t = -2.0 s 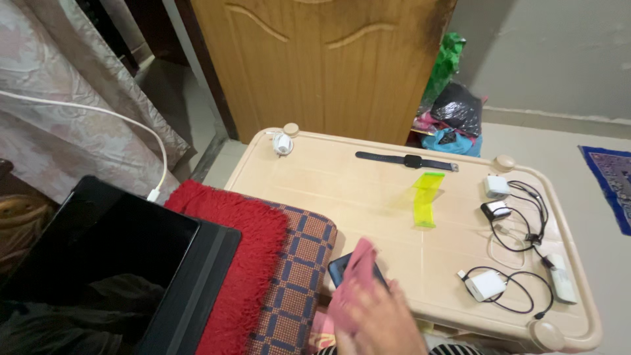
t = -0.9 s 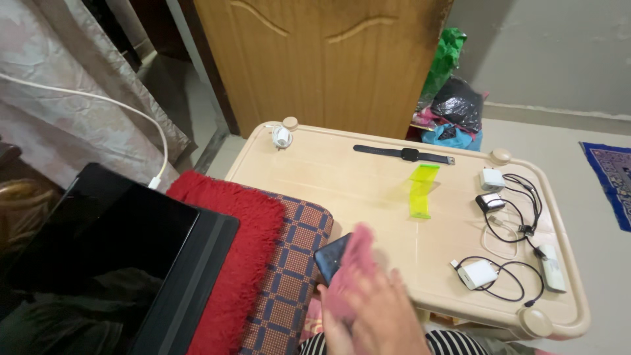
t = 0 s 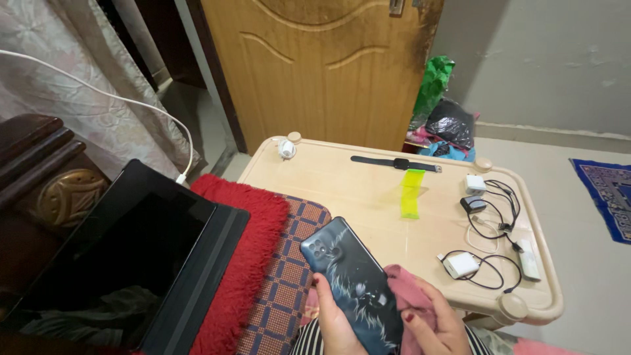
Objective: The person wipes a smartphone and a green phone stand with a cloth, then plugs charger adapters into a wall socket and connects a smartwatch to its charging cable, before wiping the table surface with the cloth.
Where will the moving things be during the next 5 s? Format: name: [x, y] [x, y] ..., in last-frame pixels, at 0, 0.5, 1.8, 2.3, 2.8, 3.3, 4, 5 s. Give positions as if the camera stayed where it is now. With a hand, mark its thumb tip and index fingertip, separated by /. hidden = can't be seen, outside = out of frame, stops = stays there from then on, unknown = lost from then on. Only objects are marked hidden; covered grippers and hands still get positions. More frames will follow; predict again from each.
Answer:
black smartphone: [355, 284] [366, 271] [356, 280] [367, 297] [354, 271] [346, 280] [358, 291] [362, 267]
pink cloth: [412, 301] [385, 310] [355, 284] [395, 312] [369, 281] [368, 285] [374, 308] [366, 286]
left hand: [319, 273]/[350, 253] [358, 277]/[362, 257] [340, 296]/[371, 279] [338, 292]/[383, 279] [342, 291]/[375, 277] [321, 285]/[359, 271] [330, 282]/[381, 271] [342, 286]/[375, 272]
right hand: [410, 314]/[410, 279] [387, 336]/[387, 306] [356, 328]/[354, 294] [396, 336]/[392, 303] [358, 318]/[363, 291] [375, 338]/[363, 293] [367, 318]/[370, 290] [357, 309]/[359, 279]

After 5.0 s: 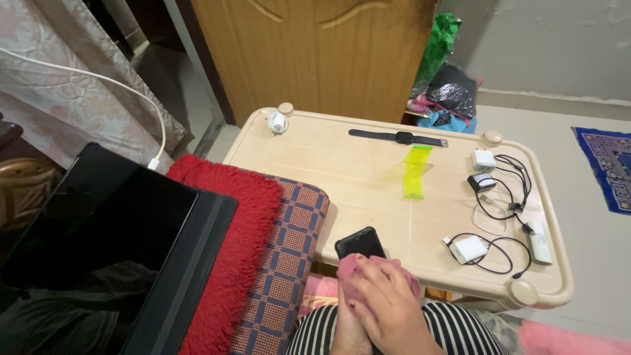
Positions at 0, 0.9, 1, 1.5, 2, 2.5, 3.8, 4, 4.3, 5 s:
black smartphone: [362, 250] [366, 293] [359, 247] [357, 276] [349, 272] [344, 282] [399, 236] [390, 282] [339, 260] [375, 268]
pink cloth: [367, 274] [370, 252] [364, 276] [375, 269] [358, 310] [381, 300] [390, 293] [425, 248] [387, 283] [399, 305]
left hand: [341, 270]/[376, 256] [343, 272]/[376, 262] [340, 270]/[376, 259] [327, 266]/[375, 253] [313, 270]/[364, 250] [305, 280]/[341, 248] [358, 288]/[396, 269] [343, 290]/[392, 258] [328, 273]/[349, 231] [358, 275]/[380, 259]
right hand: [358, 298]/[360, 267] [367, 274]/[370, 245] [360, 295]/[356, 263] [368, 304]/[372, 270] [368, 326]/[362, 301] [379, 317]/[375, 288] [408, 304]/[414, 278] [414, 300]/[426, 263] [388, 316]/[387, 286] [393, 297]/[392, 264]

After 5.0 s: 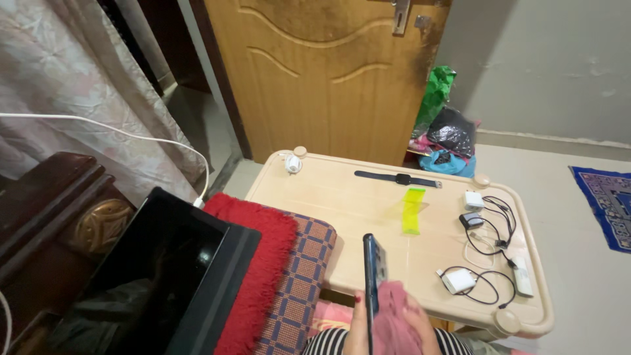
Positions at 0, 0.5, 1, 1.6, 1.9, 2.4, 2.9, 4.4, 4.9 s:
black smartphone: [375, 286] [394, 262] [352, 294] [390, 315] [390, 315] [378, 301] [353, 297] [407, 273] [361, 293]
pink cloth: [394, 318] [375, 304] [378, 344] [429, 291] [429, 287] [412, 316] [422, 334] [423, 338] [415, 321]
left hand: [359, 291]/[379, 279] [366, 298]/[393, 283] [327, 295]/[360, 259] [404, 347]/[405, 314] [407, 341]/[405, 312] [373, 290]/[378, 278] [323, 279]/[334, 263] [385, 297]/[380, 277] [336, 264]/[377, 242]
right hand: [389, 310]/[388, 283] [373, 323]/[375, 295] [384, 340]/[384, 306] [416, 326]/[402, 283] [428, 313]/[421, 271] [417, 315]/[415, 271] [412, 340]/[425, 297] [417, 317]/[425, 294] [428, 332]/[408, 304]

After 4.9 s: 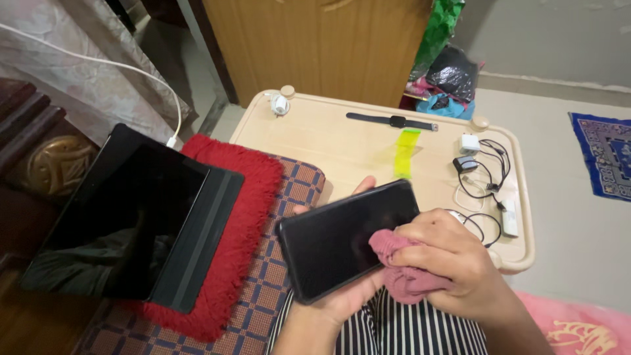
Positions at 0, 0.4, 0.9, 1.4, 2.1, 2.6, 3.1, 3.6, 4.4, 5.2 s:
black smartphone: [350, 240] [346, 265] [362, 234] [349, 234] [368, 276] [370, 261] [363, 218] [367, 177] [371, 167] [371, 167]
pink cloth: [406, 266] [467, 260] [344, 278] [337, 299] [384, 230] [373, 263] [393, 274] [435, 177] [426, 159] [420, 174]
green phone stand: [405, 153] [405, 153] [405, 153] [405, 153] [405, 153] [405, 153] [405, 153] [405, 153] [396, 160] [389, 178]
left hand: [324, 210]/[369, 188] [305, 252]/[351, 209] [313, 243]/[353, 221] [296, 231]/[371, 212] [337, 232]/[381, 217] [339, 242]/[387, 230] [352, 222]/[353, 202] [361, 188]/[358, 176] [377, 167]/[364, 152] [367, 169]/[374, 172]
right hand: [419, 277]/[399, 250] [405, 240]/[405, 199] [352, 324]/[344, 281] [343, 330]/[332, 290] [369, 249]/[368, 218] [363, 272]/[358, 246] [392, 273]/[401, 250] [430, 185]/[439, 164] [417, 162]/[419, 145] [421, 175]/[415, 156]

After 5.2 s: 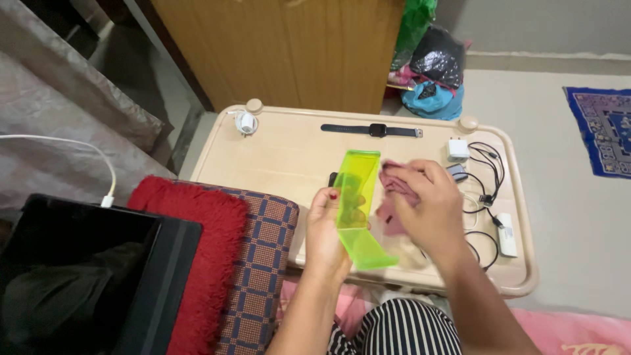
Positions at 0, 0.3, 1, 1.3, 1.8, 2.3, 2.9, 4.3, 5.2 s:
black smartphone: [335, 182] [335, 182] [335, 182] [335, 182] [335, 182] [357, 167] [415, 130] [414, 160] [414, 160]
pink cloth: [396, 197] [382, 263] [395, 274] [387, 253] [430, 233] [405, 225] [458, 250] [420, 257] [373, 227]
green phone stand: [359, 209] [362, 224] [367, 224] [366, 209] [414, 174] [409, 197] stops
black smartwatch: [377, 130] [377, 130] [377, 130] [377, 130] [377, 130] [377, 130] [377, 130] [379, 131] [354, 220]
left hand: [339, 191]/[347, 193] [340, 197]/[346, 191] [350, 216]/[346, 188] [357, 195]/[350, 174] [410, 168]/[411, 149] [363, 203]/[337, 174] [424, 168]/[379, 138] [369, 133]/[374, 122] [346, 231]/[358, 219]
right hand: [398, 198]/[389, 177] [398, 269]/[375, 256] [384, 248]/[378, 244] [393, 232]/[391, 223] [434, 216]/[444, 209] [404, 215]/[415, 198] [473, 234]/[475, 230] [426, 247]/[440, 240] [376, 215]/[384, 201]

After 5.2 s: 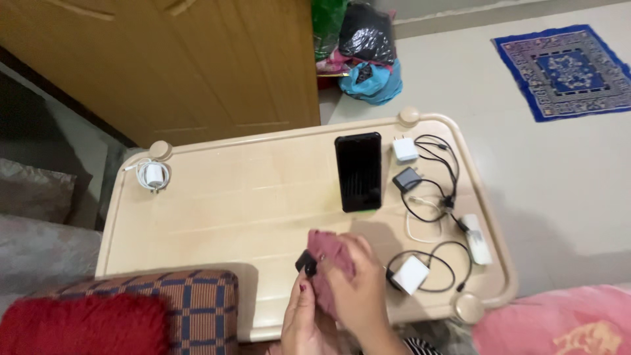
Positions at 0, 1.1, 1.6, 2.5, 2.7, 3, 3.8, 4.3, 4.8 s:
pink cloth: [330, 264] [368, 347] [337, 276] stops
black smartwatch: [307, 263] outside [280, 326] [298, 310] [299, 314] [284, 281] [276, 242] stops
white charger adapter: [410, 274] [410, 274] [410, 274] [410, 274] [409, 278] [411, 265] [333, 281] [333, 294] [334, 309]
black USB charging cable: [437, 267] [437, 267] [437, 267] [437, 267] [437, 267] [437, 267] [437, 267] [426, 261] [425, 261]
left hand: [299, 282]/[312, 257] outside [274, 322]/[289, 311] [291, 306]/[296, 290] [292, 309]/[298, 294] [281, 288]/[279, 266] [333, 273]/[337, 263] [312, 275]/[331, 276] [339, 295]/[335, 278]
right hand: [326, 260]/[333, 238] [372, 351]/[354, 328] [377, 253]/[382, 236] [431, 275]/[407, 255] [423, 278]/[401, 257] [418, 279]/[417, 252] [365, 294]/[363, 286] [401, 285]/[403, 278] [422, 269]/[413, 246]

